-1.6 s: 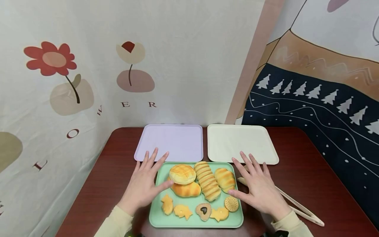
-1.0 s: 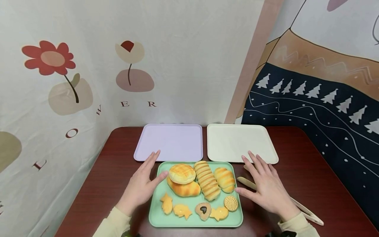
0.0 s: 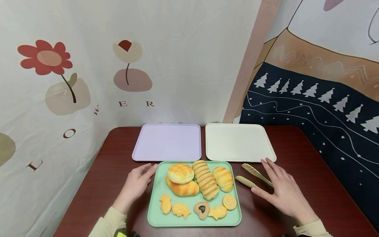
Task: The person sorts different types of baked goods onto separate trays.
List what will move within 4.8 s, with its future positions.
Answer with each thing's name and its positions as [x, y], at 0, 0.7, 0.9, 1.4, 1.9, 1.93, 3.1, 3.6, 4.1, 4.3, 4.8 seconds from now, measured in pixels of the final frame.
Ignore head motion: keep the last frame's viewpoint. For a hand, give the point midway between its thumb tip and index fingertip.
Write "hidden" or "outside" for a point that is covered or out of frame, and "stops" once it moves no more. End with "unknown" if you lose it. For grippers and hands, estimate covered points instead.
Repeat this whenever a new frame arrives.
cream plastic tongs: [278, 195] [278, 195] [278, 195] [278, 195] [278, 194] [278, 194] [281, 191] [280, 189] [277, 187] [276, 187] [270, 185]
left hand: [148, 165] [148, 169] [148, 170] [150, 171] stops
right hand: [253, 174] [262, 180] [263, 182] [264, 185] [263, 188] [263, 188] [268, 188] [267, 186] [264, 184] [262, 184] [257, 184]

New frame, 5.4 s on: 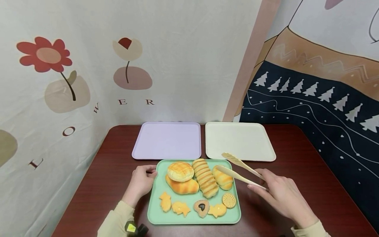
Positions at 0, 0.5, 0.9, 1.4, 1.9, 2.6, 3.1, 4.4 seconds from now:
cream plastic tongs: [259, 181] [254, 180] [248, 181] [238, 183] [231, 183] [223, 181] stops
right hand: [246, 180] [241, 181] [235, 182] [226, 184] [218, 184] [213, 183] stops

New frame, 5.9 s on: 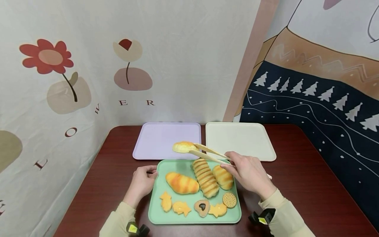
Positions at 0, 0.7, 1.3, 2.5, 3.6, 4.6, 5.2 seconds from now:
cream plastic tongs: [227, 161] [226, 151] [222, 145] [218, 141] [220, 144] [225, 147] [240, 157]
round crosshatched bun: [185, 147] [187, 139] [185, 135] [187, 132] [187, 143] stops
right hand: [219, 163] [218, 154] [213, 149] [211, 144] [211, 146] [218, 149] [232, 159]

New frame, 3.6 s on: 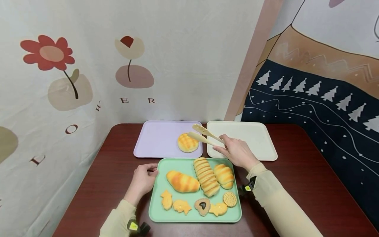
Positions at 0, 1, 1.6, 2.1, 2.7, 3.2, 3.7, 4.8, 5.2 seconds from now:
cream plastic tongs: [221, 143] [227, 146] [241, 156] [254, 168] [258, 182] [261, 189] stops
right hand: [212, 145] [220, 148] [234, 158] [244, 169] [247, 182] [249, 188] stops

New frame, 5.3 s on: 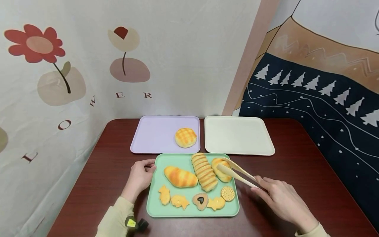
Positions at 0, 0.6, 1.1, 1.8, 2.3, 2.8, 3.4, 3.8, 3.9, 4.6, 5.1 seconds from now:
cream plastic tongs: [257, 185] [259, 180] [259, 172] [249, 161] [239, 150] [229, 143] [216, 136] [209, 134] [205, 134] [193, 138] [190, 139]
small striped croissant roll: [223, 169] [223, 165] [223, 158] [215, 147] [206, 139] [197, 132] [186, 127] [179, 127] [176, 127] [166, 132] [164, 137]
right hand: [247, 185] [249, 180] [250, 172] [241, 161] [232, 151] [221, 144] [209, 139] [202, 140] [199, 140] [184, 140] [180, 144]

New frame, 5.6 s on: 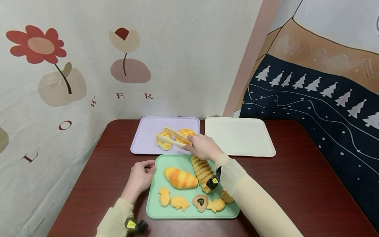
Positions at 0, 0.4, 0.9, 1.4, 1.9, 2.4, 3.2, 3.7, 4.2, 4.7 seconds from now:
cream plastic tongs: [191, 143] [190, 140] [194, 140] [210, 148] [224, 162] [232, 176] [241, 197] [242, 201] [242, 203] [240, 204]
right hand: [180, 147] [180, 142] [186, 140] [202, 150] [214, 162] [221, 175] [231, 195] [232, 201] [232, 203] [231, 208]

